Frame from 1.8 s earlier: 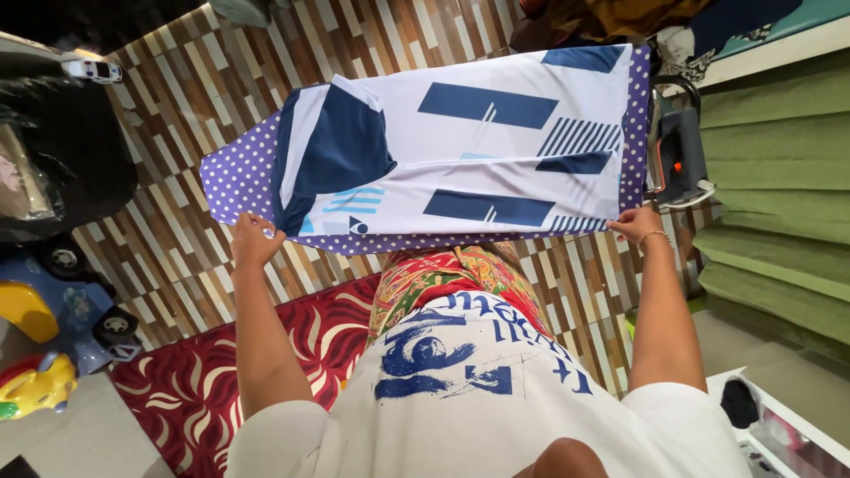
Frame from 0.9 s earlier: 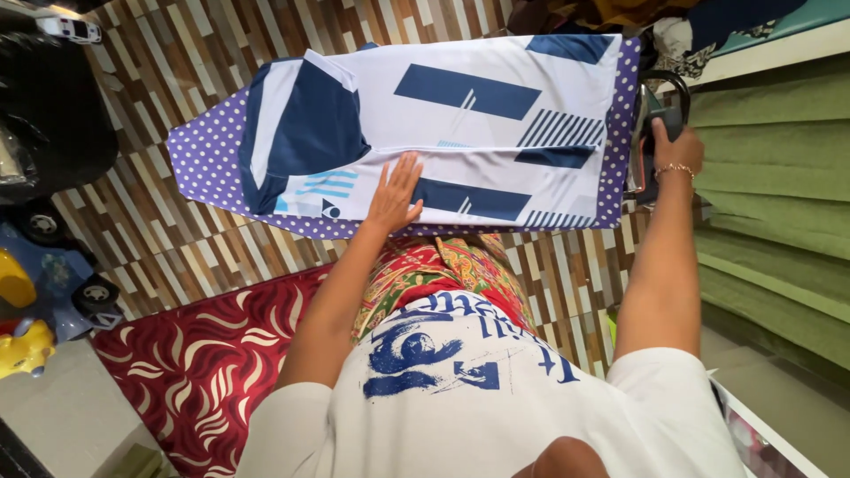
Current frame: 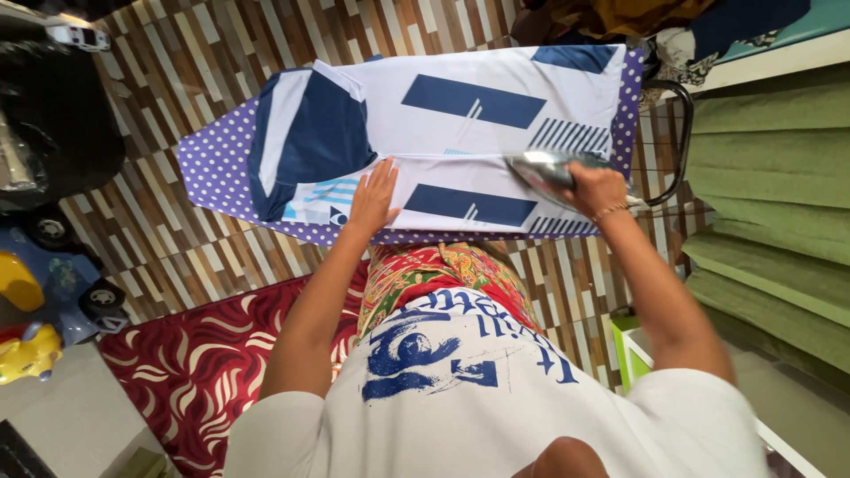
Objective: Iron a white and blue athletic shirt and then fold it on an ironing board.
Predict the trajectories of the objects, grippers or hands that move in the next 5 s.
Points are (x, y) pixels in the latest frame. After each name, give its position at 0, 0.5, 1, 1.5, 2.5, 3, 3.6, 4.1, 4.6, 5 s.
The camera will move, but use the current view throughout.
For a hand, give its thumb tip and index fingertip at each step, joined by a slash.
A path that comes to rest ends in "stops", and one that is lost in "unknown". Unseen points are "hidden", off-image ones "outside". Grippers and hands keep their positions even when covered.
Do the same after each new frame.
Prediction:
white and blue athletic shirt: (438, 143) (438, 143) (438, 143) (438, 143) (468, 152) (465, 144) (462, 136) (464, 126) (451, 131) (449, 130)
grey clothes iron: (558, 177) (504, 178) (427, 189) (484, 212) (688, 194) (676, 168) stops
left hand: (397, 211)/(395, 165) (357, 170)/(368, 163) (345, 215)/(340, 189) (342, 221)/(325, 193) (309, 221)/(297, 206) (300, 200)/(294, 192) (337, 104)/(328, 86) (337, 98)/(329, 82) (315, 111)/(310, 104) (318, 198)/(328, 183)
right hand: (554, 180)/(574, 173) (486, 189)/(500, 174) (403, 206)/(425, 190) (461, 220)/(484, 215) (676, 158)/(711, 165) (585, 197)/(594, 183) (374, 97)/(360, 83) (389, 103)/(398, 78) (374, 125)/(371, 97) (401, 194)/(387, 180)

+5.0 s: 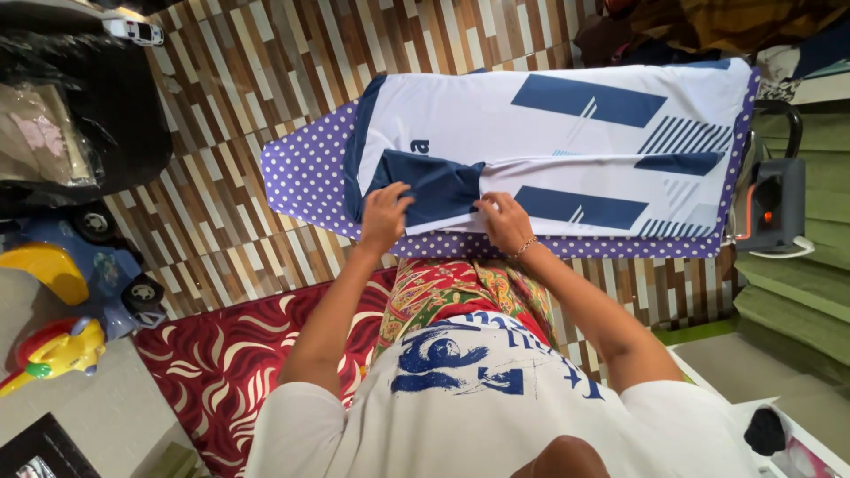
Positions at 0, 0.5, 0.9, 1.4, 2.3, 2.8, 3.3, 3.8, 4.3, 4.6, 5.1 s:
white and blue athletic shirt: (545, 154) (542, 157) (541, 148) (541, 148) (590, 144) (553, 169) (541, 172) (520, 177) (521, 175) (521, 180) (524, 181)
left hand: (402, 216)/(414, 201) (452, 202)/(442, 165) (462, 211)/(459, 173) (475, 172)/(469, 133) (438, 54)/(424, 67) (395, 175)/(390, 169) (387, 198)/(385, 185) (375, 177)/(371, 175) (370, 175)/(364, 171) (359, 138)/(347, 151) (451, 213)/(451, 193)
right hand: (489, 215)/(477, 202) (474, 167)/(479, 182) (522, 208)/(527, 209) (773, 142)/(781, 137) (782, 44)/(790, 24) (728, 175)/(729, 171) (672, 199)/(678, 187) (449, 166)/(456, 164) (480, 202)/(483, 198) (643, 202)/(641, 205) (701, 193)/(707, 200)

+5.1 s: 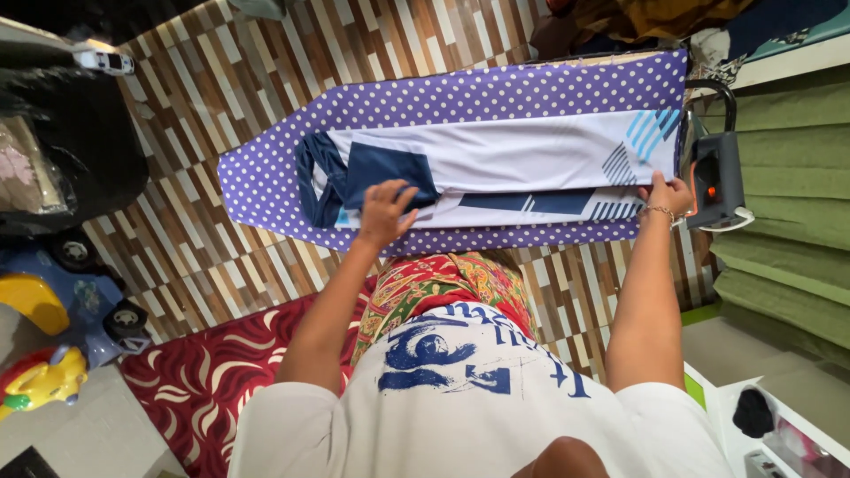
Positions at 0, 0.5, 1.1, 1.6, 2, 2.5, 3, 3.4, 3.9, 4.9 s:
white and blue athletic shirt: (489, 173) (493, 172) (498, 166) (417, 171) (411, 170) (407, 172) (427, 107) (450, 134) (445, 131) (441, 132)
left hand: (411, 207)/(409, 186) (392, 179)/(379, 151) (349, 166)/(327, 146) (337, 163)/(358, 159) (336, 167)/(326, 163) (339, 174)/(300, 162) (336, 151)/(327, 127) (323, 190)/(331, 184) (358, 119)/(352, 110) (368, 175)/(368, 185)
right hand: (656, 169)/(662, 175) (643, 166)/(665, 159) (631, 147)/(644, 147) (401, 229)/(406, 188) (472, 177)/(485, 145) (470, 157)/(487, 155) (517, 120)/(521, 104) (545, 175)/(545, 167) (501, 101)/(483, 73) (508, 132)/(538, 117)

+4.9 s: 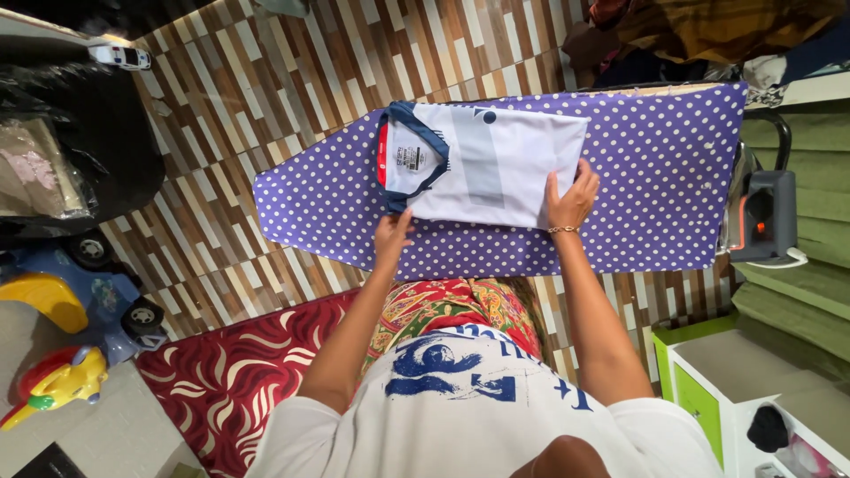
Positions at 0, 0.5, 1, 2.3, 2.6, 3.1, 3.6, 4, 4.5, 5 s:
white and blue athletic shirt: (481, 165) (475, 168) (462, 173) (464, 37) stops
mustard brown garment: (717, 32) (717, 32) (717, 32) (717, 32) (703, 10) (694, 13) outside outside outside outside
left hand: (404, 205)/(402, 213) (376, 184)/(369, 189) (411, 158)/(396, 157) (448, 35)/(428, 3) (506, 66)/(495, 42) (507, 63)/(499, 54) (509, 58)/(504, 51) (510, 49)/(506, 46) stops
right hand: (552, 169)/(585, 156) (549, 177)/(562, 184) (555, 155)/(571, 141) outside outside outside outside outside outside outside

